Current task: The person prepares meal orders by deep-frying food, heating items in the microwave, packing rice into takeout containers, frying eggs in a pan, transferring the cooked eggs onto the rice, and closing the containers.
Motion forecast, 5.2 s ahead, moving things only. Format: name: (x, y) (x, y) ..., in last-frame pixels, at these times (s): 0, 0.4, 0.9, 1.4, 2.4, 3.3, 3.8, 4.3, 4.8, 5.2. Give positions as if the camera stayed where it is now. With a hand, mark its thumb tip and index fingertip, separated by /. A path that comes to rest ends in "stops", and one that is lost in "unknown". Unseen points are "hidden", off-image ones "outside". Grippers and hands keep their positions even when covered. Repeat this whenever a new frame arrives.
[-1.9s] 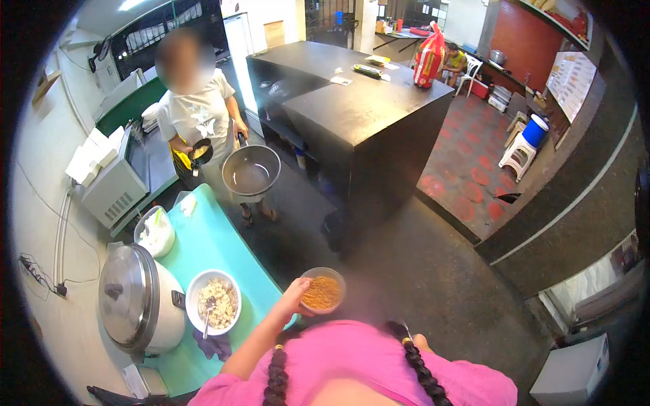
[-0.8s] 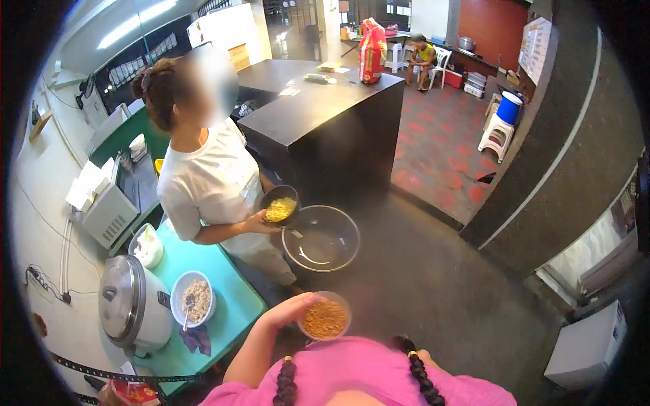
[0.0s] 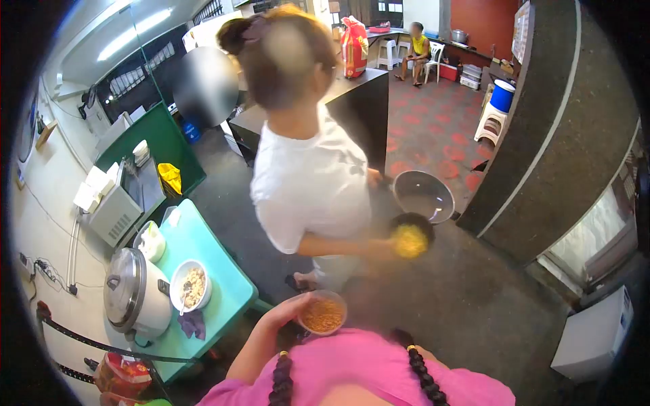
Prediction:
clear plastic tub of fried garlic: (322, 314) (314, 291) (275, 245) (265, 211) (228, 163) (169, 139) (153, 139) (140, 149) (132, 153) (131, 155)
metal fork: hidden hidden hidden hidden (202, 99) (174, 104) (153, 127) (138, 139) (128, 144) (127, 152)
left hand: (309, 292)/(324, 296) (301, 272)/(312, 278) (265, 231)/(274, 235) (256, 202)/(264, 206) (220, 159)/(226, 164) (160, 141)/(164, 145) (148, 142)/(148, 144) (137, 151)/(136, 156) (133, 152)/(131, 158) (131, 153)/(129, 160)
right hand: (393, 332)/(398, 339) (386, 322)/(392, 331) (343, 261)/(350, 271) (336, 147)/(328, 150) (210, 90)/(209, 90) (175, 97)/(175, 97) (156, 127)/(154, 125) (143, 137)/(140, 135) (127, 143)/(126, 143) (124, 151)/(123, 151)

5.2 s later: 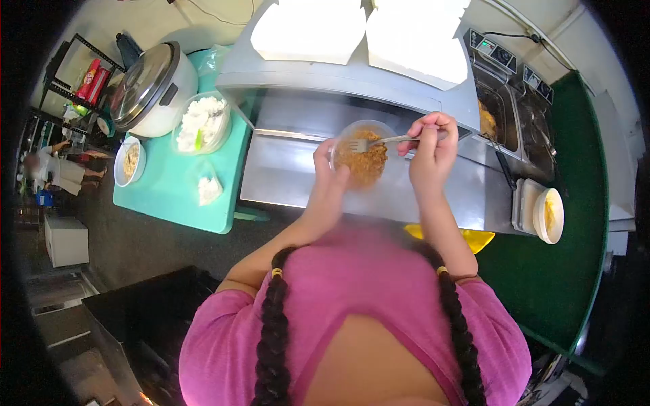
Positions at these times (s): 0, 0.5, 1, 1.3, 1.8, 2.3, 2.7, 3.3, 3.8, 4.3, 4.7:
clear plastic tub of fried garlic: (363, 155) (325, 123) (295, 93) (286, 97) (276, 110) (276, 105) (285, 110) (284, 89) (263, 50) (255, 80) (255, 88)
metal fork: (391, 140) (369, 91) (350, 40) outside outside (299, 2) (288, 72) (333, 56) outside outside outside
left hand: (345, 163)/(332, 136) (281, 112)/(302, 103) (250, 84)/(279, 81) (243, 86)/(271, 82) (239, 101)/(264, 95) (238, 99)/(260, 92) (257, 109)/(262, 95) (236, 80)/(270, 79) (217, 37)/(259, 41) (213, 73)/(244, 69) (216, 76)/(249, 74)
right hand: (425, 121)/(423, 117) (424, 64)/(421, 60) (404, 4)/(396, 0) outside outside outside (301, 60)/(292, 57) (382, 15)/(379, 13) outside outside outside

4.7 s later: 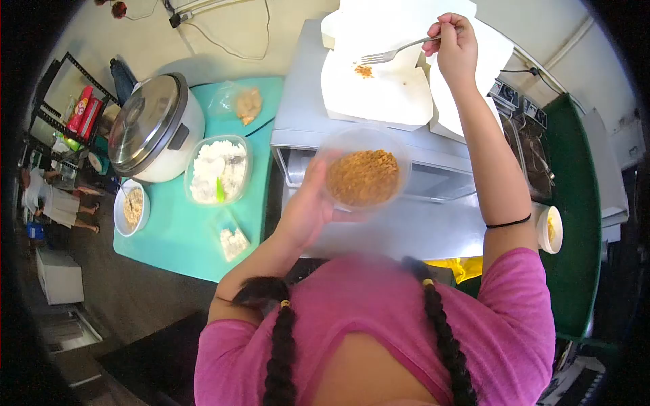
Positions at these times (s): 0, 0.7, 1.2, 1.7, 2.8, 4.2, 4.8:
clear plastic tub of fried garlic: (365, 172) (396, 218) (445, 248) (472, 230) stops
metal fork: (400, 49) (433, 219) (461, 248) (487, 228) stops
metal tongs: hidden hidden (539, 161) (539, 161) (539, 161) (533, 150) (519, 145)
left hand: (320, 154)/(346, 149) (380, 198)/(389, 193) (444, 235)/(445, 232) (476, 223)/(473, 218) (459, 255)/(460, 254) (523, 199)/(520, 203) (515, 208)/(515, 208)
right hand: (443, 19)/(438, 15) (476, 202)/(473, 190) (471, 251)/(466, 243) (492, 235)/(487, 230) (523, 198)/(521, 195) (559, 172)/(561, 171) (540, 158)/(543, 160)

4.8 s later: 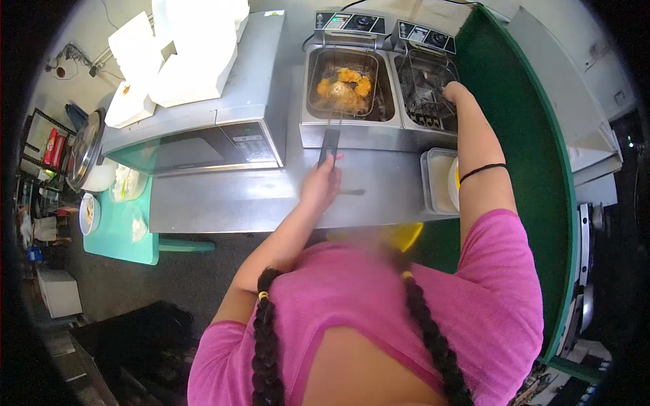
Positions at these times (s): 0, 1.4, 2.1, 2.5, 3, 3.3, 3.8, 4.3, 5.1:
metal tongs: (435, 89) (368, 80) (365, 78) (375, 68) (449, 84) (457, 100) hidden hidden hidden
left hand: (328, 152)/(340, 154) (327, 159)/(339, 162) (325, 157)/(338, 159) (326, 144)/(340, 152) (338, 119)/(358, 135) (319, 159)/(347, 170) (187, 277)/(197, 268) (158, 332)/(163, 323) (174, 350)/(172, 346)
right hand: (438, 89)/(447, 91) (382, 82)/(381, 63) (381, 76)/(374, 61) (396, 67)/(391, 49) (459, 83)/(476, 85) (445, 92)/(452, 99) (321, 25)/outside (195, 253)/(192, 250) (203, 267)/(193, 262)

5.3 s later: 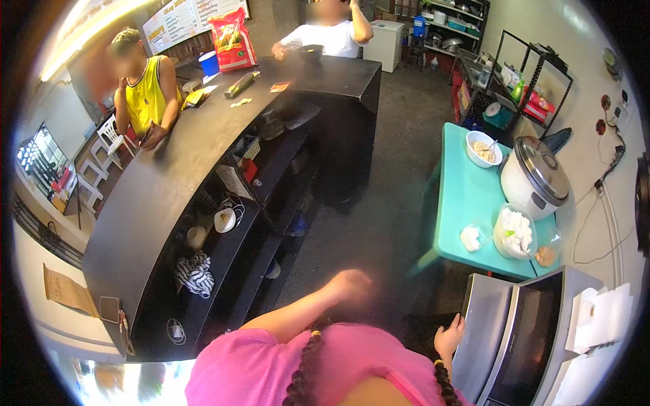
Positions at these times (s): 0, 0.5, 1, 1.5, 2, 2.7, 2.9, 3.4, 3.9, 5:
left hand: (363, 286)/(368, 280) (195, 175)/(183, 162) (191, 170)/(175, 169) unknown
right hand: (445, 325)/(460, 312) (456, 331)/(476, 317) (454, 329)/(474, 318) (456, 327)/(475, 317) (455, 326)/(475, 318) (457, 322)/(474, 317) (456, 319)/(465, 316) (364, 267)/(368, 264) (382, 177)/(378, 164) (208, 84)/(205, 86)

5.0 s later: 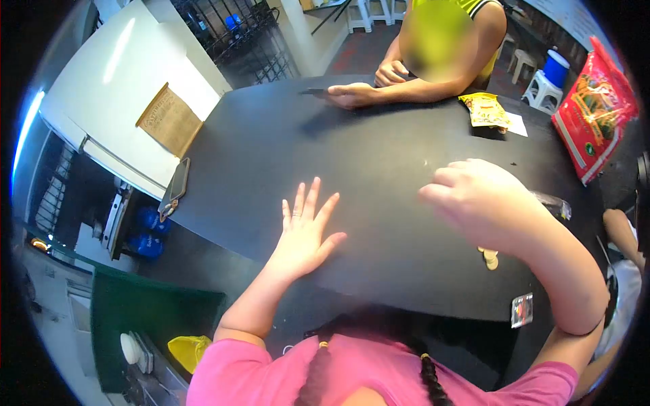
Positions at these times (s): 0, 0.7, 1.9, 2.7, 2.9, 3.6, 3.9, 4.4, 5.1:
right hand: (446, 209)/(439, 198) (489, 183)/(487, 179) (508, 179)/(507, 170) (429, 226)/(425, 217) (361, 256)/(354, 248) (173, 135)/(151, 97) (172, 135)/(152, 103) (214, 140)/(175, 110) (360, 113)/(310, 69)

